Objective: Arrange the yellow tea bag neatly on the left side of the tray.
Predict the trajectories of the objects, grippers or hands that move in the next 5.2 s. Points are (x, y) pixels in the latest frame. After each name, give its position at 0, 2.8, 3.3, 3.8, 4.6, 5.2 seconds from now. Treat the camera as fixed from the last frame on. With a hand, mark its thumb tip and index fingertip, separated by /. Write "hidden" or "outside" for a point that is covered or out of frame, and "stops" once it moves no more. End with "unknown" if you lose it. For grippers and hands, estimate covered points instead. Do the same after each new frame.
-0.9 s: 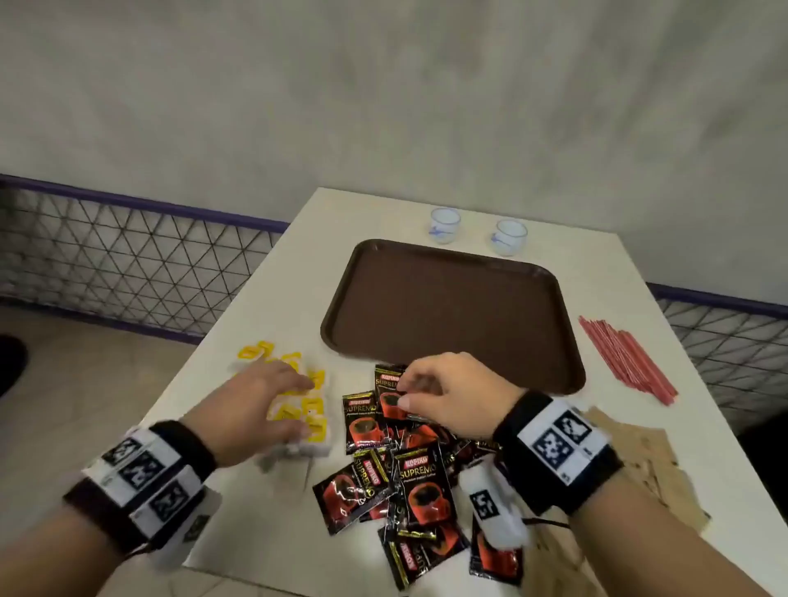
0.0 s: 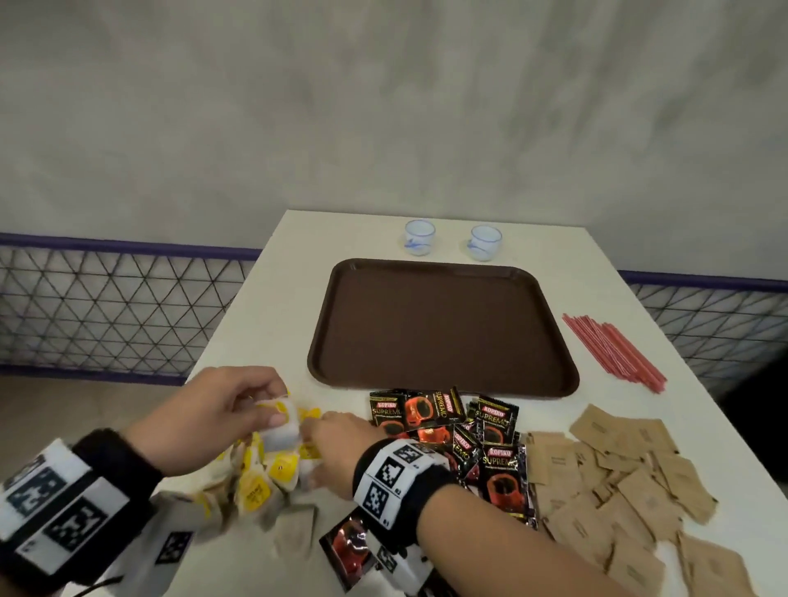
white tea bag with yellow tag: (281, 425) hidden hidden hidden hidden (353, 257)

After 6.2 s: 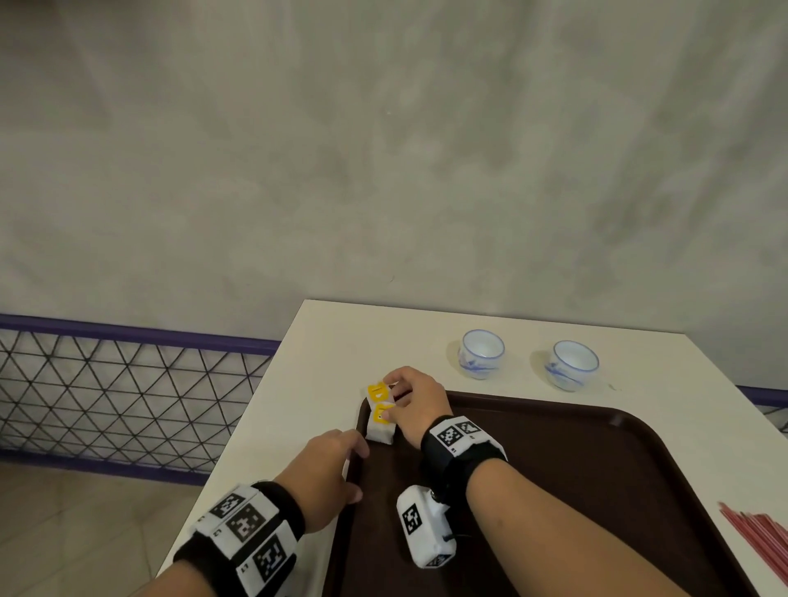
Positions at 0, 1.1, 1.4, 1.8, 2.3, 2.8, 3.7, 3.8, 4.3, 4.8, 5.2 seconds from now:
white tea bag with yellow tag: hidden hidden hidden hidden hidden outside (436, 534) (423, 538) (379, 545) (386, 443) (382, 435)
white tea bag with yellow tag: hidden hidden hidden hidden hidden hidden (429, 571) (418, 581) (380, 591) (366, 536) (366, 472)
left hand: (360, 486)/(371, 450) (377, 413)/(384, 365) (308, 455)/(323, 417) outside outside outside outside outside outside/(364, 587) (354, 537)/(357, 522) (360, 469)/(363, 458)
right hand: (384, 415)/(381, 385) (386, 432)/(398, 407) (385, 433)/(393, 412) outside outside outside (434, 531)/(427, 521) (420, 542)/(412, 531) (385, 548)/(385, 536) (386, 436)/(390, 431) (395, 416)/(396, 414)

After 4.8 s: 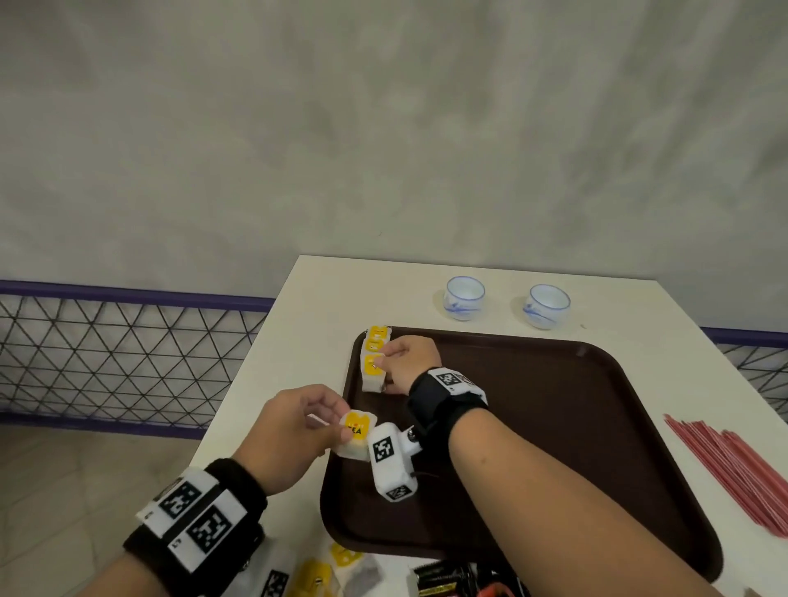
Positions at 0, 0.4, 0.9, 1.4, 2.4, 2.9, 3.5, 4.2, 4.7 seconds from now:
white tea bag with yellow tag: (356, 433) (356, 391) (369, 391) (371, 383) (373, 375) stops
white tea bag with yellow tag: hidden hidden hidden hidden outside outside (396, 443) (382, 415) (362, 397)
white tea bag with yellow tag: hidden hidden hidden hidden hidden hidden (391, 472) (394, 435) (402, 419)
left hand: (346, 434)/(348, 421) (351, 389)/(353, 379) (369, 386)/(364, 378) (371, 376)/(365, 368) outside outside (391, 439)/(398, 428) (378, 404)/(376, 398) (361, 381)/(370, 377)
right hand: (373, 365)/(376, 358) (380, 348)/(382, 346) (384, 384)/(386, 370) (389, 373)/(386, 372) outside outside (385, 458)/(394, 440) (397, 425)/(394, 415) (407, 412)/(407, 406)

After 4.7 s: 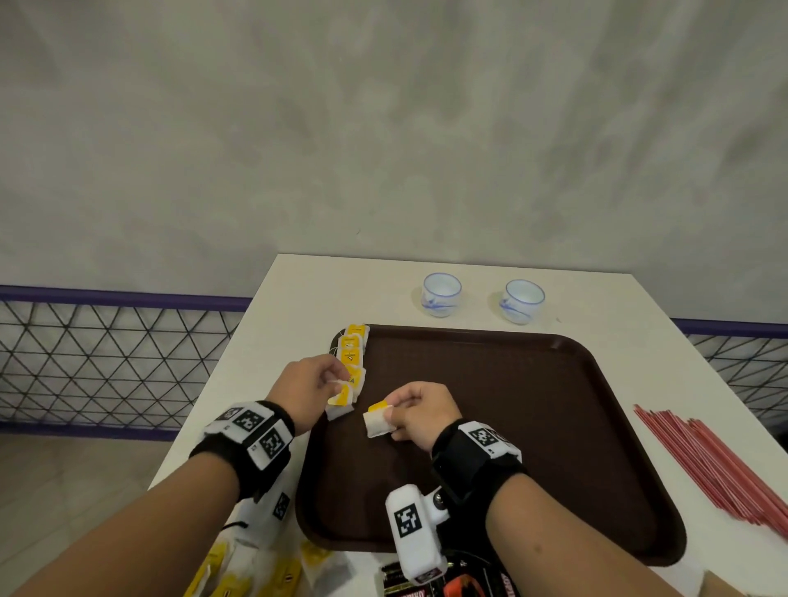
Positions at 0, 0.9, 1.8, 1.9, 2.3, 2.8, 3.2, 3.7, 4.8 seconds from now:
white tea bag with yellow tag: (340, 399) (344, 383) stops
white tea bag with yellow tag: (379, 420) (348, 406) (345, 404) (346, 404) (341, 399) stops
white tea bag with yellow tag: hidden hidden hidden hidden hidden hidden outside outside (330, 440)
white tea bag with yellow tag: hidden hidden hidden hidden hidden hidden hidden outside (375, 445)
left hand: (339, 383)/(348, 378) (344, 390)/(345, 394) (338, 396)/(347, 388) (338, 401)/(345, 380) (335, 392)/(334, 361) (305, 579)/(295, 538) outside/(285, 579) outside/(289, 593) (328, 427)/(360, 410)
right hand: (385, 412)/(384, 407) (363, 407)/(349, 398) (352, 414)/(352, 381) (350, 413)/(351, 382) (349, 406)/(356, 381) (351, 433)/(354, 407) outside/(319, 577) outside/(316, 593) (379, 444)/(376, 438)

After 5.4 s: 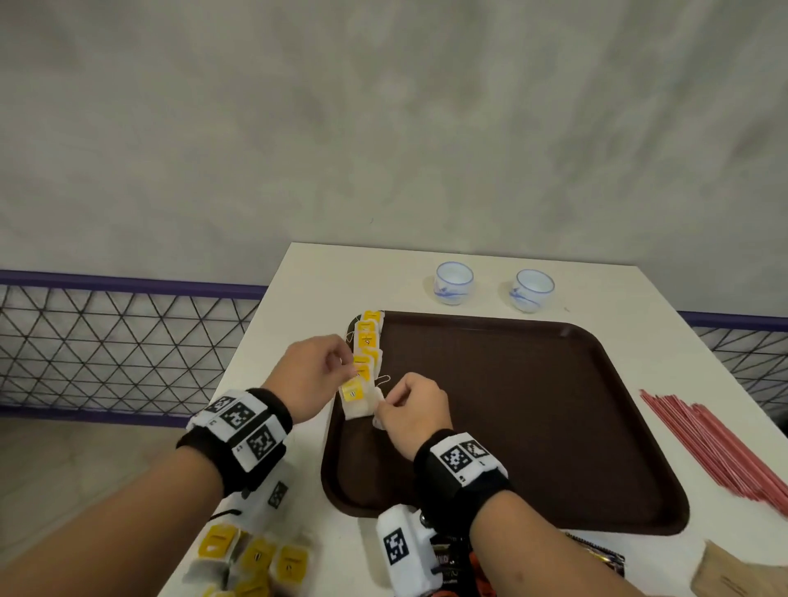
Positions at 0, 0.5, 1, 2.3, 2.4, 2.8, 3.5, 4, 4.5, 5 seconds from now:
white tea bag with yellow tag: (357, 398) (358, 389) (355, 391) (354, 382) stops
white tea bag with yellow tag: (380, 414) (357, 407) (354, 407) (355, 392) stops
white tea bag with yellow tag: hidden hidden hidden (286, 568) (282, 568) (265, 536) (322, 470) (352, 411) (349, 419) (349, 419)
white tea bag with yellow tag: hidden hidden hidden outside outside outside outside (359, 547) (379, 491) (346, 472)
white tea bag with yellow tag: hidden hidden hidden outside outside outside outside (355, 584) (387, 477) (386, 451)
left hand: (357, 365)/(352, 362) (359, 387)/(357, 390) (354, 407)/(354, 377) (290, 576)/(291, 563) (285, 573)/(289, 567) (302, 545)/(273, 522) (320, 453)/(333, 447) (357, 415)/(361, 389) (380, 532)/(383, 467) (349, 484)/(351, 484)
right hand: (383, 402)/(387, 403) (355, 411)/(367, 399) (366, 424)/(378, 404) (312, 579)/(332, 534) outside outside outside (333, 571)/(337, 537) (368, 502)/(367, 462) (393, 444)/(371, 427)

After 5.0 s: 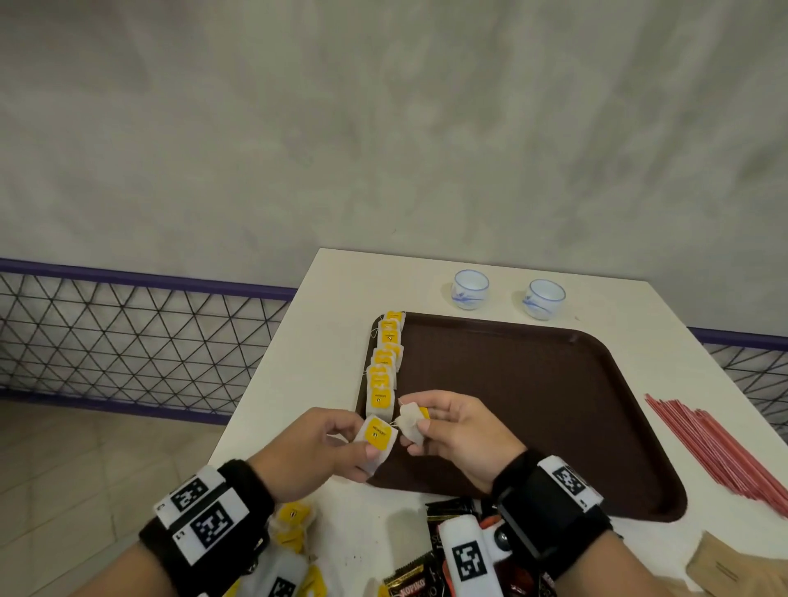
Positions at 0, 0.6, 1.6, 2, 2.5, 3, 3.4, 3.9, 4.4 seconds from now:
white tea bag with yellow tag: (376, 442) (377, 414) hidden hidden hidden (379, 401) stops
white tea bag with yellow tag: (412, 422) (428, 423) (418, 424) (420, 430) (412, 435) (384, 431) (382, 416) (375, 427) (379, 425)
left hand: (379, 450)/(381, 450) (386, 412)/(379, 418) (418, 436)/(414, 407) (421, 449)/(414, 431) (407, 412)/(413, 427) (384, 420)/(379, 417) (382, 405)/(377, 394) (376, 417)/(373, 400) (326, 401)/(322, 391)
right hand: (417, 422)/(398, 406) (439, 420)/(415, 412) (433, 412)/(412, 403) (446, 406)/(424, 401) (426, 424)/(409, 415) (457, 418)/(447, 412) (463, 424)/(454, 419) (444, 438)/(436, 433) (383, 462)/(373, 439)

